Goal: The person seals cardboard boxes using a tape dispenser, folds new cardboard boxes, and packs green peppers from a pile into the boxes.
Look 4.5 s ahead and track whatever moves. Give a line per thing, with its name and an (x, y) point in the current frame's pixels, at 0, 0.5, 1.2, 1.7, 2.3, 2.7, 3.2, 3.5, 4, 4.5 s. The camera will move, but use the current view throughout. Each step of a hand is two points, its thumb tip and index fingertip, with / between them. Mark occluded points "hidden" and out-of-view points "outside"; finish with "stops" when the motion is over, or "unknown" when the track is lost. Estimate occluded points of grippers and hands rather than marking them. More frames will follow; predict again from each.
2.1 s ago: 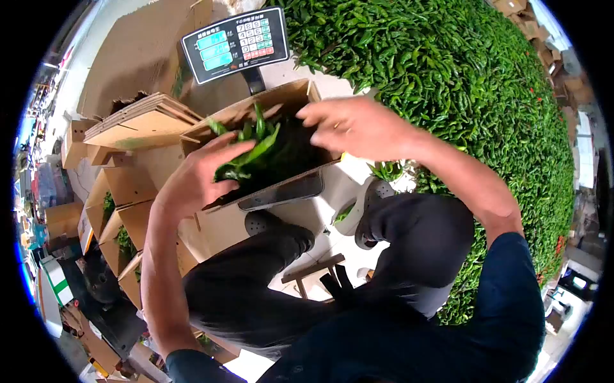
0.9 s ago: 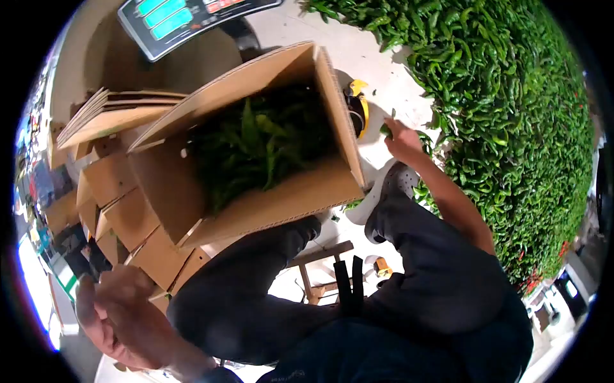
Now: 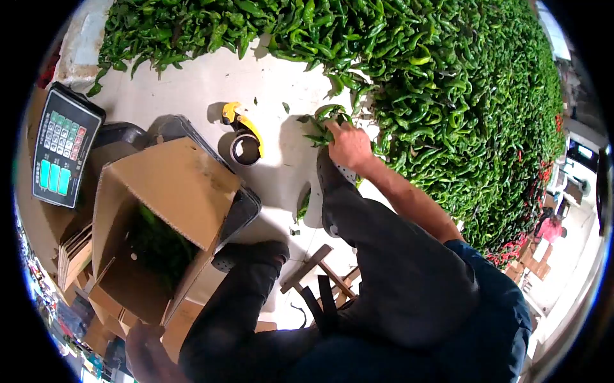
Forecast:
handful of green peppers: (332, 123) (332, 122) (361, 118) (301, 121) (146, 229) hidden hidden hidden hidden hidden
handful of green peppers: hidden hidden hidden hidden hidden (345, 129) (341, 131) (343, 124) (367, 96) (348, 79)
left hand: (149, 330)/(133, 321) (163, 319)/(156, 313) (166, 318)/(150, 300) (175, 352)/(163, 336) (167, 347)/(158, 333) (179, 318)/(168, 305) (183, 320)/(163, 292) (178, 309)/(163, 285) stops
right hand: (334, 145)/(331, 129) (317, 145)/(325, 110) (352, 126)/(356, 109) (344, 95)/(234, 98) (351, 123)/(364, 107) (357, 130)/(361, 130) (347, 137)/(351, 127) (345, 133)/(358, 129) (360, 103)/(362, 102) (333, 86)/(358, 67)

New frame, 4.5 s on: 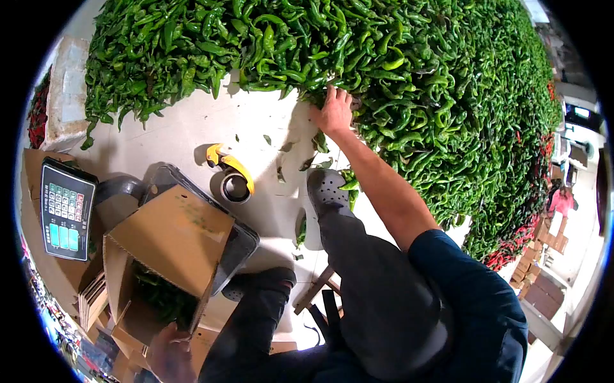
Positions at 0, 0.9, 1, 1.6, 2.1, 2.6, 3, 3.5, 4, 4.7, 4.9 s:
handful of green peppers: (323, 99) (314, 119) (314, 114) (309, 116) (302, 101) hidden hidden hidden hidden hidden hidden
small pepper leaf: hidden hidden hidden hidden hidden hidden hidden (250, 54) (266, 143) hidden hidden
left hand: (184, 343)/(169, 324) (180, 348)/(166, 329) (180, 348)/(166, 329) (179, 347)/(167, 330) (174, 346)/(165, 328) (219, 381)/(209, 368) (213, 368)/(198, 347) (207, 357)/(194, 337) (210, 358)/(195, 336) (271, 325)/(265, 306) (271, 318)/(267, 298)
right hand: (310, 109)/(331, 84) (304, 129)/(326, 118) (305, 125)/(326, 116) (300, 127)/(319, 115) (287, 108)/(295, 91) (132, 337)/(97, 295) (252, 72)/(256, 66) (248, 55)/(255, 54) (277, 152)/(268, 146) (360, 192)/(383, 177) (351, 188)/(380, 162)

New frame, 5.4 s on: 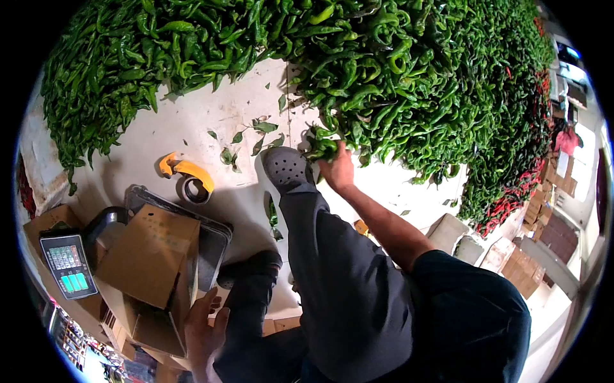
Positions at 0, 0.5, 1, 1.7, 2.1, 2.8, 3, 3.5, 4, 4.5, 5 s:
handful of green peppers: (323, 147) (334, 140) (322, 135) (322, 136) (303, 129) (298, 120) (300, 119) (303, 119) (304, 124) (334, 155) (138, 378)
single green pepper: (272, 213) (272, 213) (272, 213) (272, 213) (272, 213) (272, 213) (272, 213) (274, 205) (228, 190) (248, 163) (248, 163)
left hand: (220, 309)/(214, 290) (223, 315)/(213, 296) (217, 315)/(210, 295) (215, 319)/(205, 302) (220, 325)/(210, 307) (227, 325)/(216, 306) (254, 312)/(249, 297) (274, 214)/(266, 211) (205, 213)/(202, 183) (277, 244)/(263, 220) (275, 379)/(261, 366)
right hand: (322, 162)/(337, 142) (338, 149)/(340, 135) (326, 145)/(329, 128) (329, 146)/(326, 132) (297, 138)/(310, 124) (291, 131)/(308, 108) (296, 128)/(306, 105) (302, 129)/(308, 108) (307, 132)/(310, 112) (327, 155)/(297, 128) outside/(110, 359)

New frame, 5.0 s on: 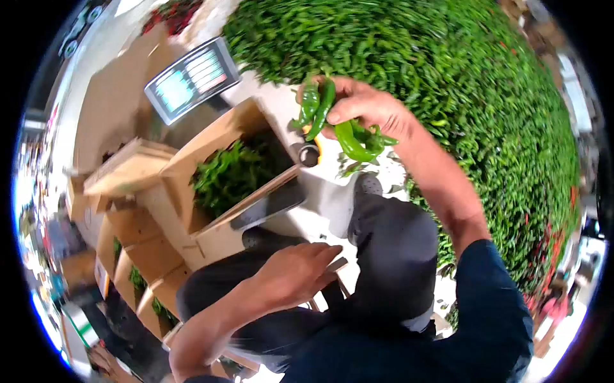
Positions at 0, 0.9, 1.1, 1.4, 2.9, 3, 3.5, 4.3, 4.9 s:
handful of green peppers: hidden hidden hidden hidden (423, 182) (425, 185) (428, 195) (339, 95) hidden
left hand: (332, 276)/(336, 251) (305, 293)/(322, 270) (313, 301)/(329, 279) (319, 288)/(329, 270) (334, 253)/(345, 225) (335, 254)/(346, 224) (340, 254)/(349, 223) (345, 271)/(352, 246) (326, 273)/(339, 251)
right hand: (330, 119)/(299, 101) (295, 107)/(295, 104) (355, 138)/(357, 115) (409, 190)/(426, 168) (416, 190)/(418, 181) (417, 193)/(419, 184) (431, 199)/(429, 189) (358, 107)/(326, 80) (242, 107)/(242, 105)

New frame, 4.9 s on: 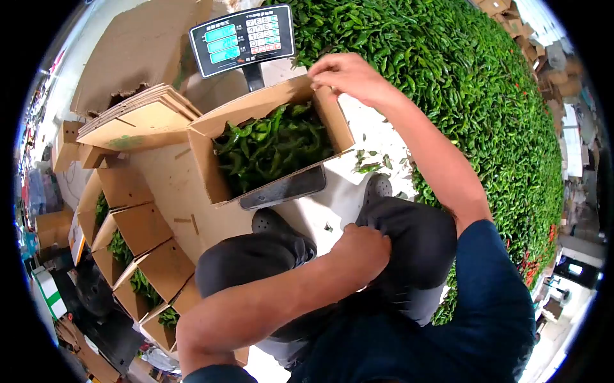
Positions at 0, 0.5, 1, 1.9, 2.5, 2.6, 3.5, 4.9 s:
handful of green peppers: hidden hidden hidden hidden (420, 210) (420, 209) (415, 120) (307, 102)
left hand: (367, 259)/(380, 239) (374, 283)/(382, 266) (373, 273)/(376, 259) (385, 260)/(386, 251) (372, 268)/(382, 251) (372, 269)/(380, 251) (380, 277)/(376, 270) (369, 296)/(373, 279)
right hand: (317, 78)/(311, 77) (410, 215)/(427, 195) (419, 219)/(421, 207) (423, 225)/(425, 209) (418, 227)/(418, 214) (420, 227)/(419, 217) (413, 131)/(397, 101) (298, 103)/(280, 86)

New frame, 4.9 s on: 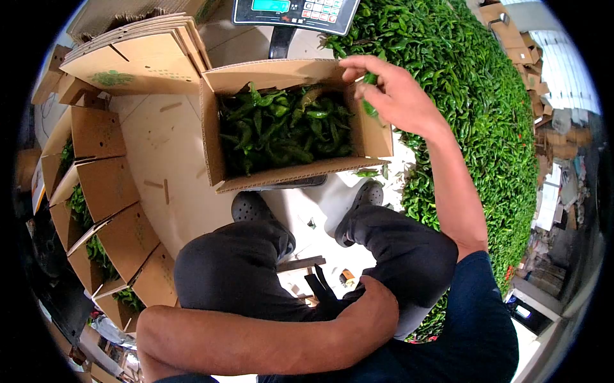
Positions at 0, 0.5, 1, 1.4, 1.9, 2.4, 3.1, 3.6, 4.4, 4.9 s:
handful of green peppers: hidden hidden hidden hidden (390, 239) (390, 239) (387, 239) (396, 244) (461, 174) hidden
left hand: (375, 317)/(379, 299) (375, 314)/(379, 296) (368, 316)/(367, 305) (387, 316)/(386, 310) (366, 310)/(364, 305) (379, 288)/(375, 282) (386, 283)/(385, 274) (382, 287)/(378, 276) (372, 295)/(367, 288) (370, 300)/(369, 289)
right hand: (359, 92)/(343, 64) (387, 94)/(353, 84) (385, 184)/(385, 183) (378, 200)/(378, 200) (377, 248)/(386, 243) (399, 212)/(397, 221) (375, 239)/(392, 238) (384, 246)/(396, 243) (444, 174)/(449, 154) (355, 149)/(350, 130)

